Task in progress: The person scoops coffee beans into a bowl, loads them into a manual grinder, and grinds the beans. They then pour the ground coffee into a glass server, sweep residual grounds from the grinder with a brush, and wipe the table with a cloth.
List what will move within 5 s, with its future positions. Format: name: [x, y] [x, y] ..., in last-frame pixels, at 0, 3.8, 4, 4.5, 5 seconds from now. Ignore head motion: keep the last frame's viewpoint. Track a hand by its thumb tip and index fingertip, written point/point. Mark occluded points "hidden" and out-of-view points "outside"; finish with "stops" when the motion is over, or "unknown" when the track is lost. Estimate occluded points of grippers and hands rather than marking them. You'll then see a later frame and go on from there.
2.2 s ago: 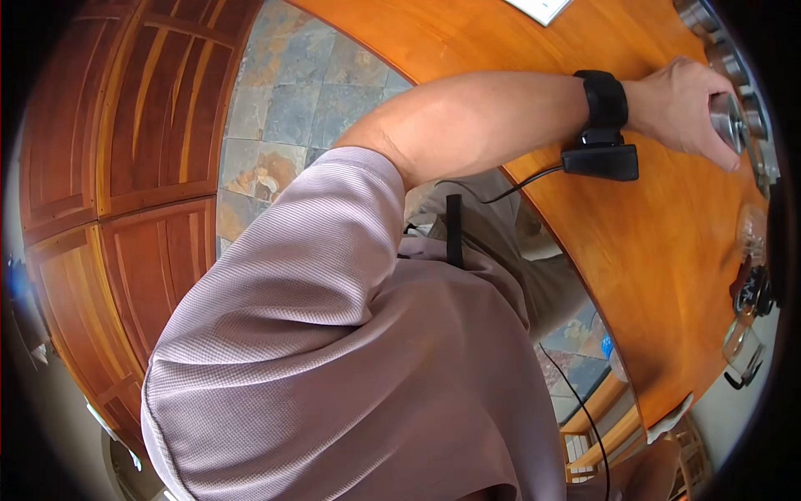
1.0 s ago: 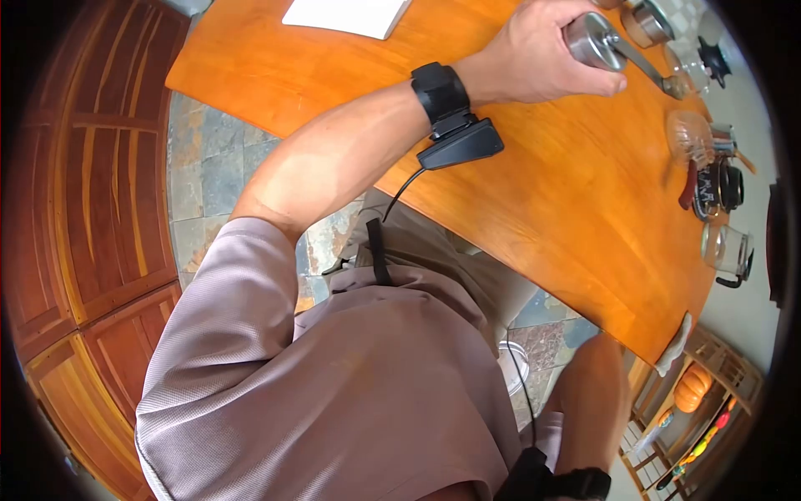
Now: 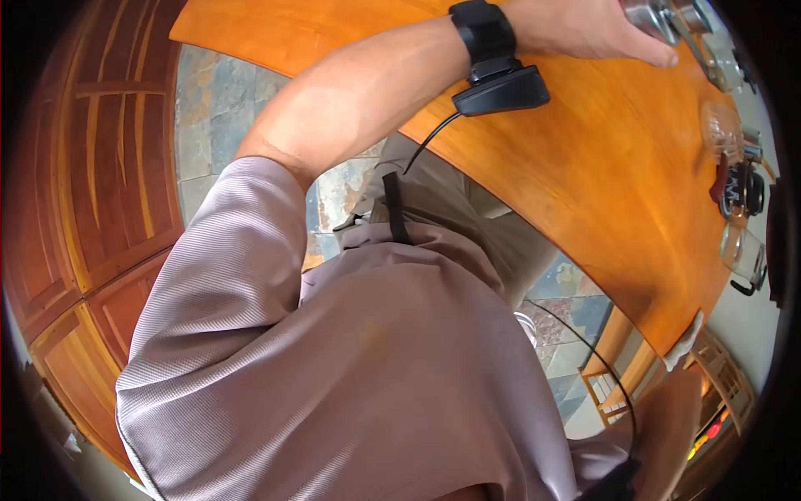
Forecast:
stainless steel manual coffee grinder: [648, 16] hidden hidden [624, 12] [646, 63]
left hand: [676, 52]/[658, 19] [666, 43]/[649, 12] [671, 47]/[661, 17] [672, 52]/[662, 19] [661, 114]/[675, 75]
right hand: [679, 319]/[691, 298] [707, 379]/[729, 360] [704, 266]/[708, 254] [704, 248]/[705, 250] unknown

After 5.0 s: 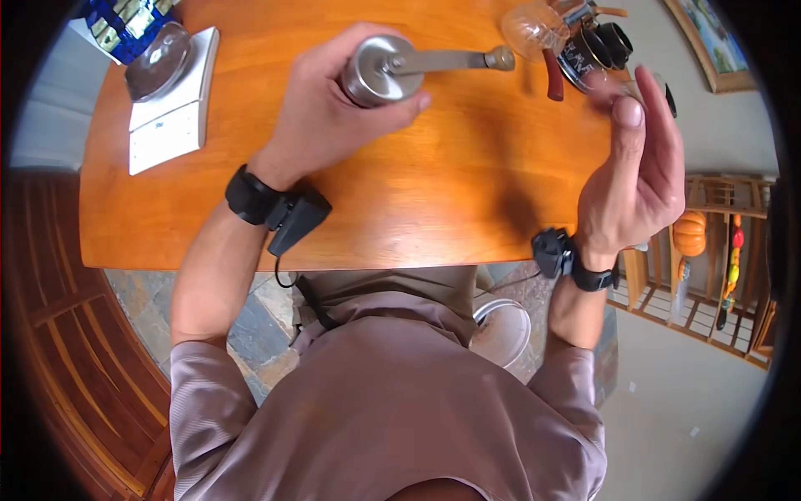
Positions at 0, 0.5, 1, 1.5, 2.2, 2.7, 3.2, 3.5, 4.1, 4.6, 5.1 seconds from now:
stainless steel manual coffee grinder: [376, 75] [381, 69] [352, 75] hidden hidden hidden hidden hidden [378, 76] [362, 67] [395, 105]
left hand: [421, 101]/[408, 55] [399, 87]/[390, 47] [372, 79]/[361, 50] [291, 103]/[282, 71] [399, 63]/[379, 47] unknown
right hand: [629, 97]/[632, 63] [447, 236]/[442, 213] [476, 85]/[477, 81] [227, 53]/[235, 32] [671, 225]/[678, 189] unknown

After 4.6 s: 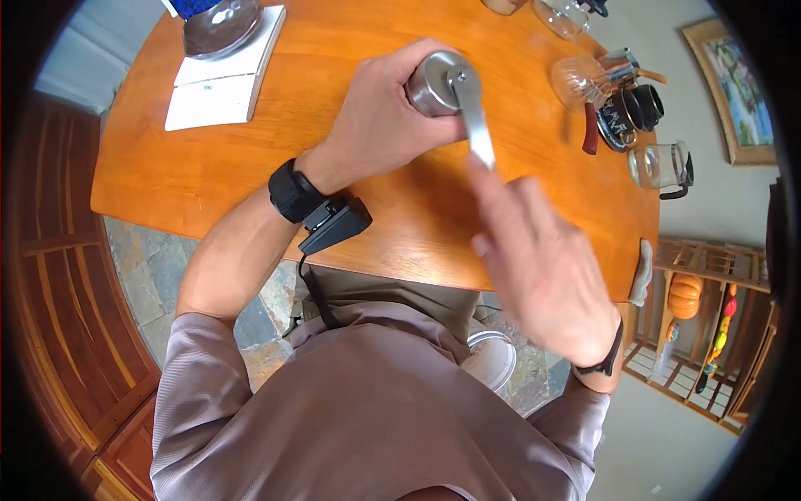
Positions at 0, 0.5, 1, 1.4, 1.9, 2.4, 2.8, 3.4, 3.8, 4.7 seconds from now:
stainless steel manual coffee grinder: [437, 86] [462, 131] [417, 67] [492, 104] [536, 109] [573, 115] [467, 123] [594, 118] [504, 159] [506, 177]
left hand: [475, 119]/[463, 83] [482, 154]/[477, 117] [459, 95]/[448, 58] [510, 148]/[506, 58] [627, 187]/[637, 151] [585, 176]/[588, 158] [401, 42]/[365, 33] [597, 127]/[562, 76] [599, 104]/[584, 91] [581, 183]/[589, 157]
right hand: [495, 245]/[474, 170] [451, 19]/[468, 12] [437, 132]/[436, 71] [462, 141]/[467, 90] [527, 122]/[536, 82] [522, 95]/[545, 80] [487, 152]/[511, 108] [550, 99]/[547, 84] [459, 183]/[472, 143] [503, 119]/[505, 97]

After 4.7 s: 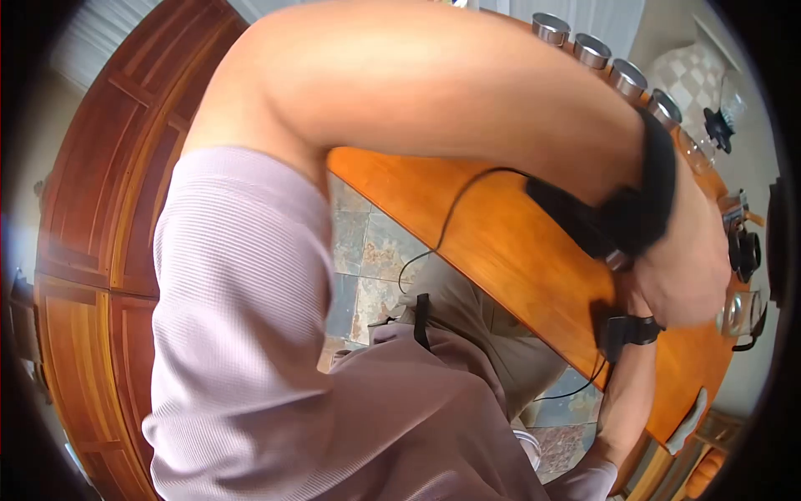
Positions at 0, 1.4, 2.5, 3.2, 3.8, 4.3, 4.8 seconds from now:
stainless steel manual coffee grinder: [618, 259] hidden [651, 229] [668, 231] [669, 230] [656, 236] [647, 234]
left hand: [666, 259]/[676, 246] [680, 297]/[682, 283] [601, 177]/[573, 146] [606, 227]/[611, 217] [646, 332]/[647, 319] unknown
right hand: [630, 220]/[636, 204] [601, 232]/[611, 206] [640, 215]/[639, 200] [645, 216]/[650, 204] [635, 233]/[641, 221] [633, 232]/[645, 219] [623, 234]/[633, 221]

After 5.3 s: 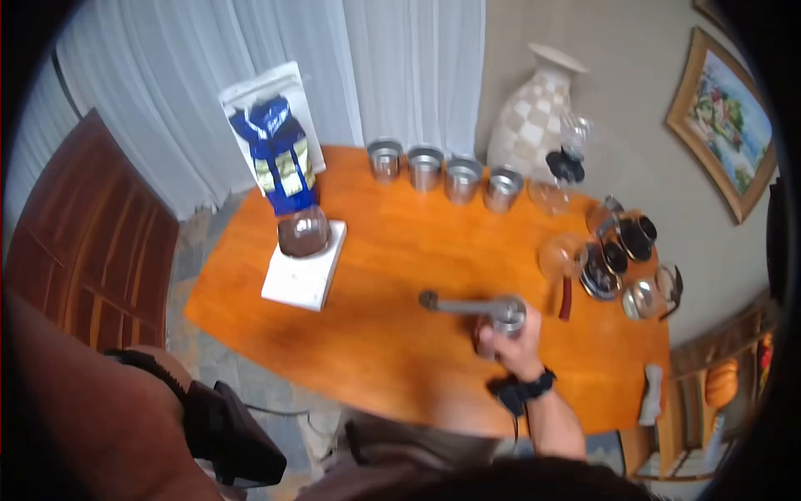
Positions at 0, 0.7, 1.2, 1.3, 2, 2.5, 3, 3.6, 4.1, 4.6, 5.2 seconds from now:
stainless steel manual coffee grinder: [503, 322] [502, 323] [515, 335] [515, 334] [529, 339] [530, 331] [507, 353] [478, 379] [476, 377] [515, 342] [523, 346]
right hand: [479, 330]/[487, 316] [476, 324]/[486, 311] [475, 329]/[486, 315] [475, 331]/[486, 315] [477, 341]/[490, 318] [480, 324]/[490, 308] [455, 352]/[464, 329] [442, 364]/[451, 341] [439, 379]/[447, 354] [466, 339]/[480, 316] [467, 338]/[480, 314]

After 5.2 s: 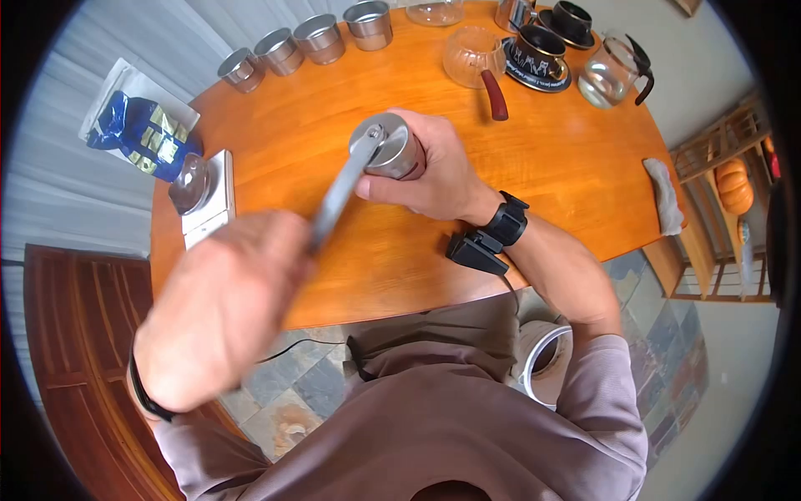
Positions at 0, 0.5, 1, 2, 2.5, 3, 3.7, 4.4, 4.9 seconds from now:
stainless steel manual coffee grinder: [390, 150] [340, 196] [315, 259] [339, 173] [347, 164] [335, 209] stops
left hand: [299, 263]/[291, 248] [436, 308]/[441, 278] [380, 123]/[362, 105] [324, 242]/[315, 226] [342, 247]/[324, 212] [340, 246]/[321, 217] [314, 279]/[298, 248] [312, 272]/[297, 244] [310, 271]/[293, 245]
right hand: [358, 187]/[363, 151] [359, 218]/[352, 183] [357, 271]/[345, 232] [365, 169]/[371, 144] [356, 184]/[359, 147] [454, 238]/[460, 163] [525, 283]/[519, 213] [533, 275]/[518, 218] [525, 273]/[517, 218]

